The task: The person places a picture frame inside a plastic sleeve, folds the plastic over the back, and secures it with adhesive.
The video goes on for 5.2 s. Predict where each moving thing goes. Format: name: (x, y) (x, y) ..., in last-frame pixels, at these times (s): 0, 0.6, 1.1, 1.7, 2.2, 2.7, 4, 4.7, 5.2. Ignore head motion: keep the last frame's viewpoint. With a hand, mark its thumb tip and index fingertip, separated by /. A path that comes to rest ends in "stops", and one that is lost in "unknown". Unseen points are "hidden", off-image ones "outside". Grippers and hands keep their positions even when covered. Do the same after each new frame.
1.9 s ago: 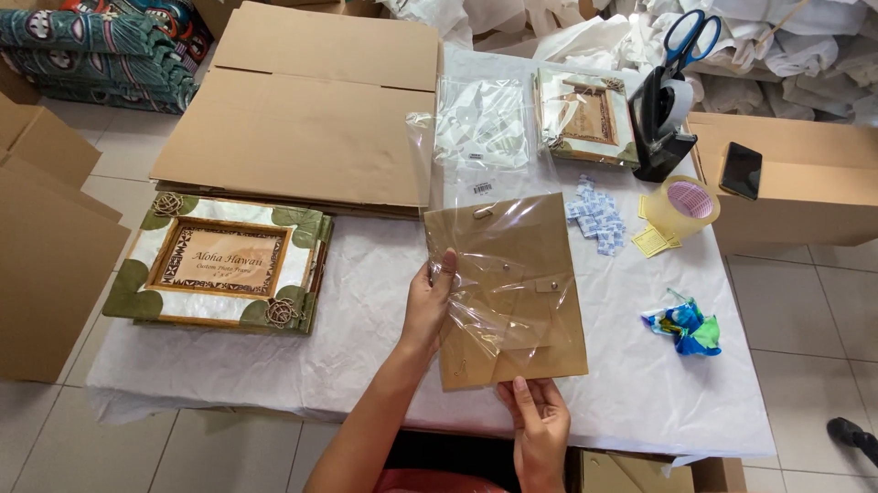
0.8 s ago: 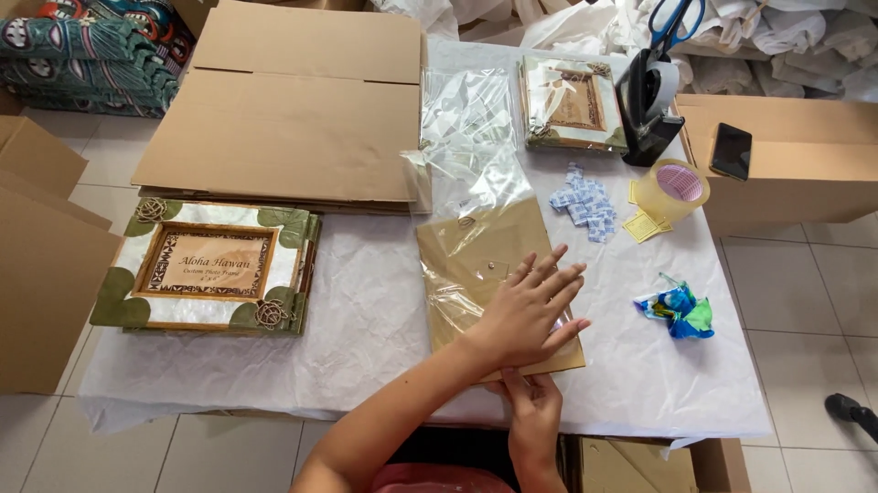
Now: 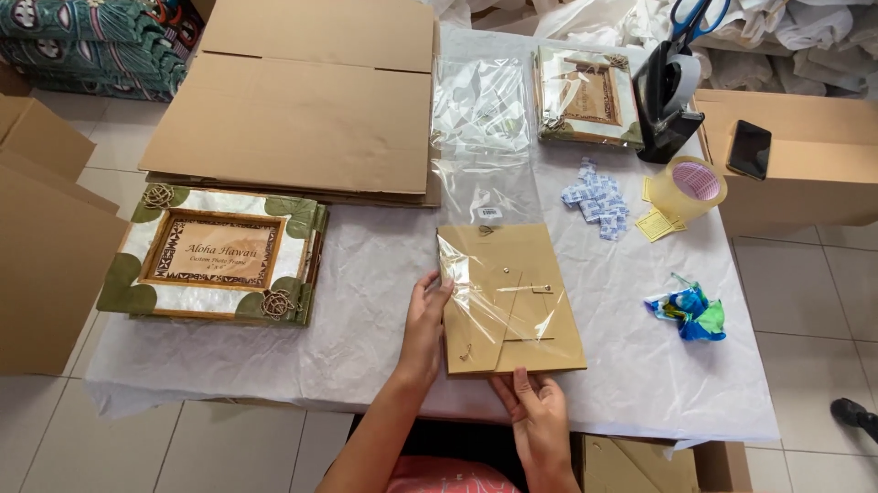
green and white picture frame: (510, 297) (509, 291) (513, 285) (556, 255) (516, 279) (499, 286) (496, 296) stops
clear plastic sleeve: (501, 263) (503, 257) (507, 251) (557, 232) (521, 253) (505, 259) (499, 269) stops
left hand: (448, 281)/(438, 270) (457, 284)/(449, 262) (459, 290)/(452, 263) (612, 344)/(567, 251) (463, 309)/(480, 274) (455, 309)/(459, 277) (461, 350)/(469, 332) (454, 352)/(472, 338) (461, 362)/(477, 341)
right hand: (521, 369)/(522, 358) (515, 366)/(516, 354) (516, 366)/(522, 352) (533, 369)/(544, 374) (505, 363)/(497, 347) (479, 364)/(483, 336) (510, 381)/(505, 364) (473, 366)/(461, 338) (473, 364)/(462, 344)

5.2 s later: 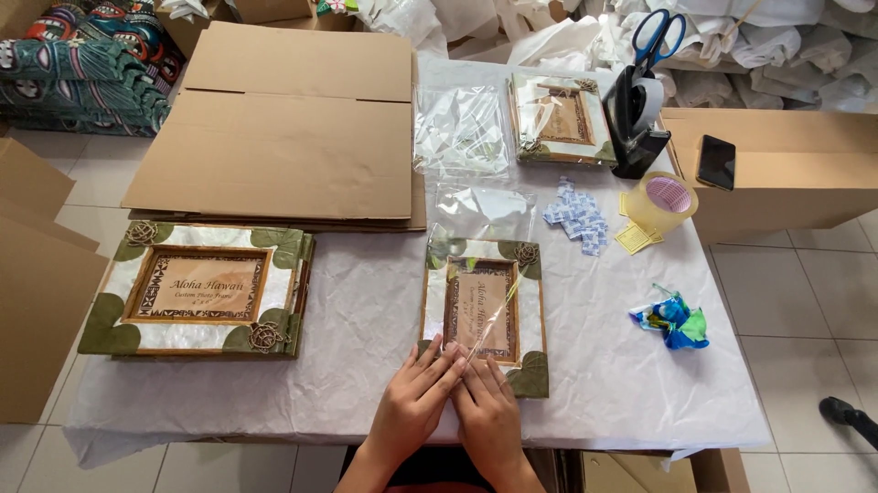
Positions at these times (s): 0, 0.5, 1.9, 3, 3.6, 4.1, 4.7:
green and white picture frame: (484, 315) (481, 309) (466, 303) (467, 288) (477, 286) stops
clear plastic sleeve: (483, 288) (481, 282) (469, 275) (472, 265) (477, 264) (479, 270) (477, 273)
left hand: (450, 383)/(464, 361) (451, 408)/(460, 389) (493, 392)/(506, 387) (491, 359)/(509, 370) (438, 361)/(431, 321) (440, 363)/(440, 336) (426, 367)/(434, 349)
right hand: (462, 385)/(450, 365) (517, 421)/(496, 408) (529, 365)/(536, 341) (524, 353)/(531, 330) (542, 358)/(541, 334) (514, 376)/(531, 346) (512, 370)/(544, 343)

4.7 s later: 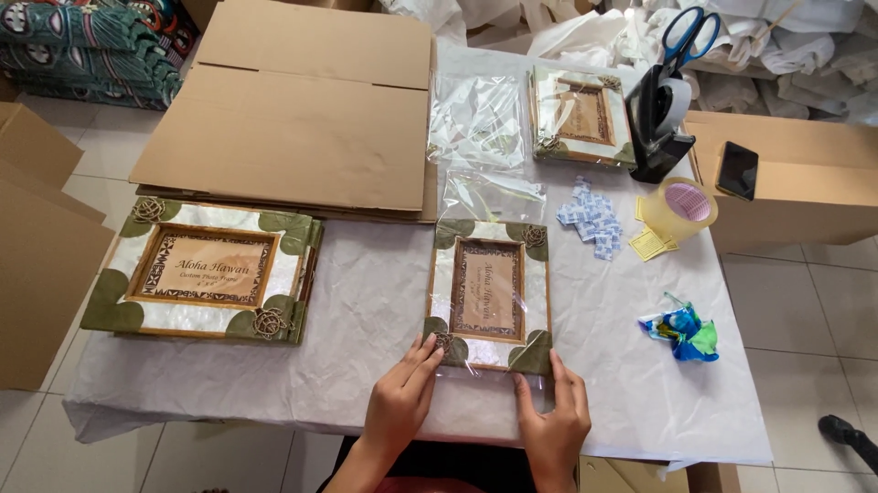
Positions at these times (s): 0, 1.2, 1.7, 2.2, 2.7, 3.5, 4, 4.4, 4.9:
green and white picture frame: (488, 293) (486, 288) (486, 283) (489, 262) (490, 252) (494, 255) (496, 257) (498, 244) (498, 244)
left hand: (432, 367)/(442, 349) (425, 366)/(435, 339) (428, 367)/(435, 341) (428, 364)/(440, 341) (429, 365)/(439, 343) (477, 360)/(505, 331) (499, 362)/(511, 349) (499, 363)/(510, 346) (503, 365)/(516, 353)
right hand: (519, 375)/(554, 350) (496, 366)/(545, 329) (481, 358)/(499, 324) (487, 340)/(496, 321) (491, 334)/(503, 318) (509, 412)/(508, 395) (528, 380)/(504, 348) (543, 380)/(503, 340) (541, 376)/(502, 336)

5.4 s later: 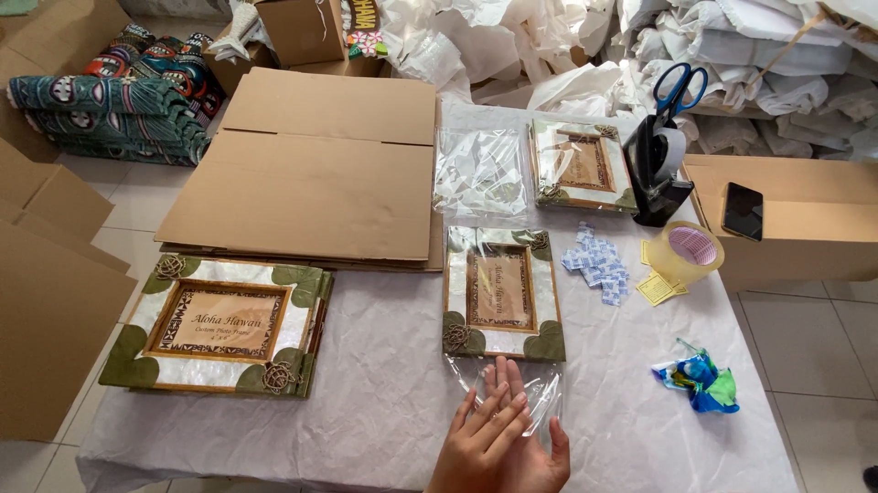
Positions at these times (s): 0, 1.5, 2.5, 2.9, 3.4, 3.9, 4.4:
left hand: (519, 425)/(529, 414) (427, 404)/(432, 390) (444, 357)/(440, 362) (434, 349)/(429, 357) (507, 278)/(508, 248) (508, 287)/(504, 252) (500, 289)/(497, 256)
right hand: (546, 420)/(511, 377) (584, 481)/(563, 454) (555, 374)/(560, 391) (568, 369)/(571, 376) (528, 276)/(538, 242) (511, 281)/(520, 250) (520, 288)/(528, 251)

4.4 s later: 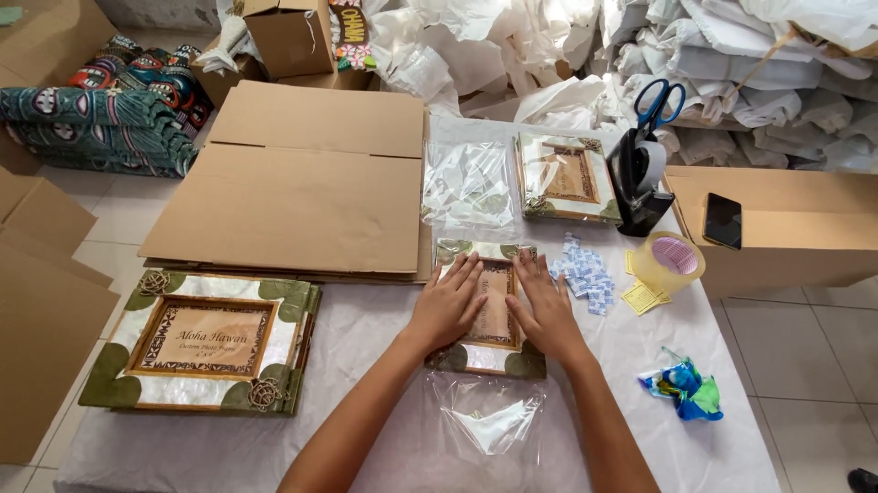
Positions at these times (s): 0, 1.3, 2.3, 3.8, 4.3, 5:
green and white picture frame: (487, 305) (487, 305) (487, 305) (483, 304) (499, 299) (476, 333)
left hand: (486, 299)/(483, 266) (423, 362)/(415, 349) (436, 340)/(429, 322) (434, 356)/(426, 335) (444, 357)/(436, 337) (446, 328)/(470, 326)
right hand: (505, 298)/(513, 261) (553, 387)/(550, 375) (554, 359)/(555, 347) (539, 363)/(549, 339) (554, 339)/(560, 322) (457, 413)/(454, 383)

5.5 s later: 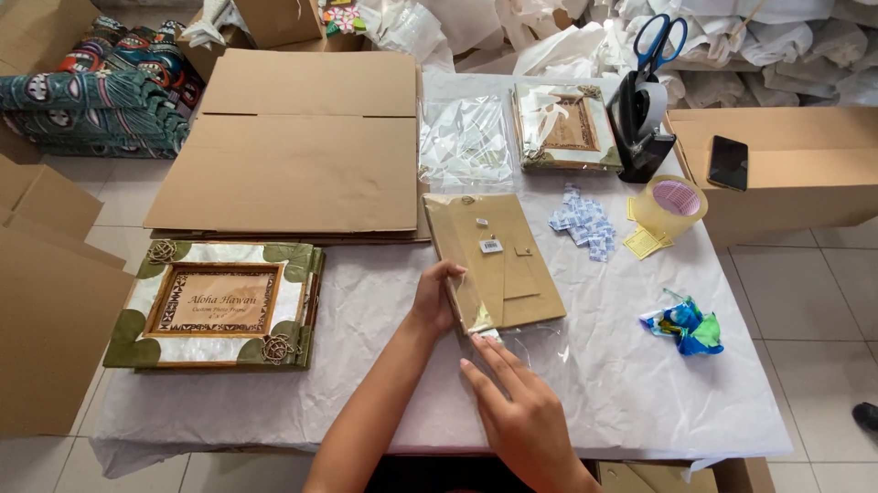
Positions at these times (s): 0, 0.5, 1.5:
left hand: (463, 272)/(459, 274) (455, 243)/(456, 238) (448, 264)/(432, 247)
right hand: (482, 379)/(464, 363) (566, 407)/(558, 377) (582, 375)/(588, 359)

